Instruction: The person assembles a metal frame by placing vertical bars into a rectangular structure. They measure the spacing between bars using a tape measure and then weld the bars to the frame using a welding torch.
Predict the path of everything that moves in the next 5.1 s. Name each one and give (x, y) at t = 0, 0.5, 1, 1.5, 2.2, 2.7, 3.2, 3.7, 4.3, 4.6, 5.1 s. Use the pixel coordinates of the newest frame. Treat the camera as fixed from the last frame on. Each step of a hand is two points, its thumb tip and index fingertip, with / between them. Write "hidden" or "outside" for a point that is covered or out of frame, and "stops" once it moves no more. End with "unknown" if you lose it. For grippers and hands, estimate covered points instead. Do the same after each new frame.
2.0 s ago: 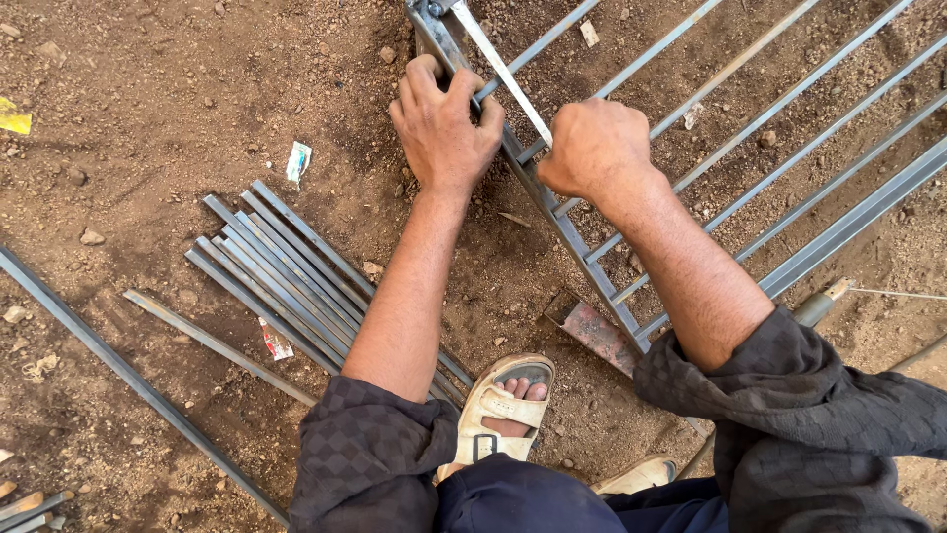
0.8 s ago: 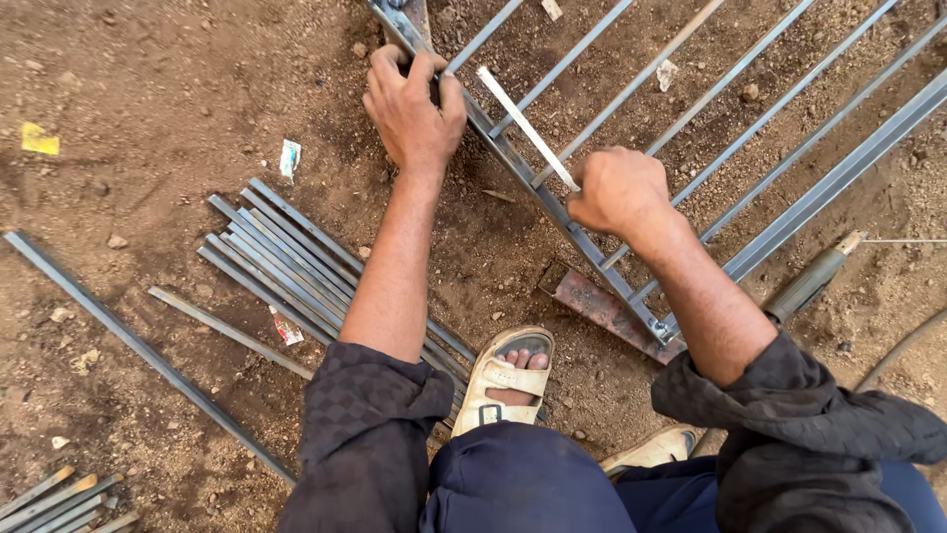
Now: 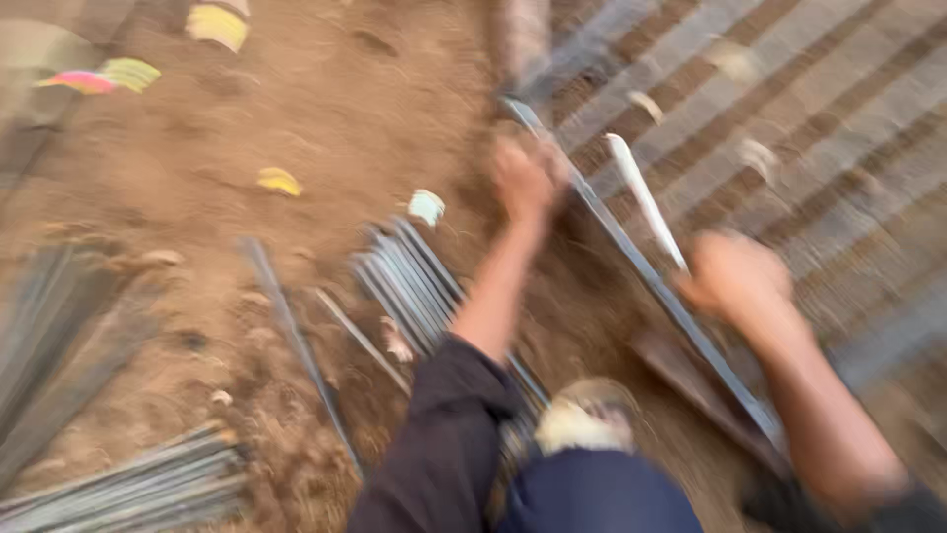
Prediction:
blue tape measure: (681, 266) (646, 246) (650, 252) (614, 249) (612, 231) (625, 250) (589, 268) (574, 258) stops
left hand: (477, 170)/(466, 157) (484, 172)/(477, 162) (479, 177)/(474, 177) (469, 178)/(461, 171) (481, 172)/(471, 166) (470, 180)/(463, 173) (476, 186)/(471, 179) stops
right hand: (637, 292)/(655, 276) (651, 275)/(658, 264) (658, 279)/(656, 272) (620, 268)/(616, 255) (611, 245)/(608, 231) (614, 255)/(611, 242) (603, 278)/(607, 279) (588, 271)/(600, 272) (587, 272)/(602, 278) (586, 274)/(600, 275) (595, 271)/(608, 275)

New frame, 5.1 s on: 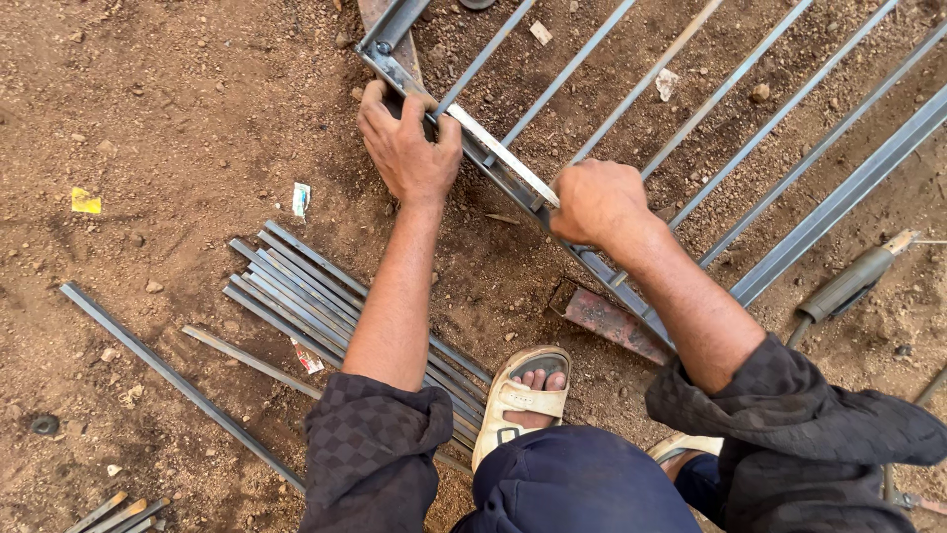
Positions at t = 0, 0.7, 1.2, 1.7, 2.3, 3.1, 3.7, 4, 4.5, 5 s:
blue tape measure: (553, 201) (507, 151) (510, 151) (785, 219) (863, 503) (803, 440) (712, 385) (663, 332) (603, 240) (627, 253)
left hand: (436, 116)/(429, 115) (435, 121)/(426, 117) (438, 122)/(430, 117) (437, 119)/(431, 108) (477, 109)/(463, 89) outside (745, 431)/(759, 368) (666, 342)/(676, 315) (596, 237)/(585, 233) (601, 230)/(589, 228)
right hand: (570, 213)/(584, 217) (519, 159)/(538, 169) (526, 155)/(545, 166) (770, 238)/(795, 212) (874, 512)/(895, 500) (815, 444)/(815, 420) (721, 348)/(707, 341) (685, 338)/(670, 339) (663, 333)/(651, 333) (665, 346)/(653, 338)

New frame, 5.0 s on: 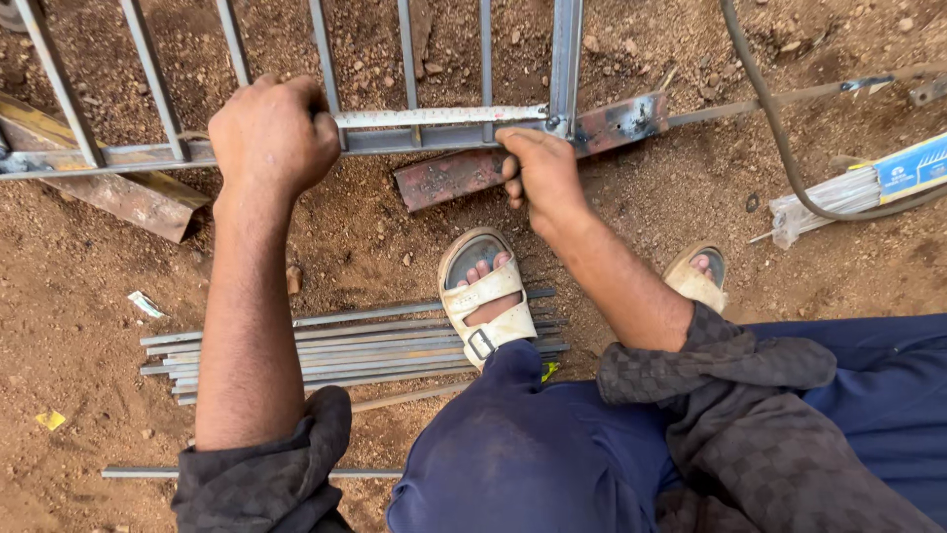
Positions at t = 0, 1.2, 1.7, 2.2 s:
blue tape measure: (329, 121) (243, 331) (341, 380) (372, 357)
left hand: (309, 114)/(310, 119) (266, 311)/(247, 311) (286, 321)/(261, 317) (428, 21)/(414, 25)
right hand: (506, 138)/(495, 139) outside outside outside

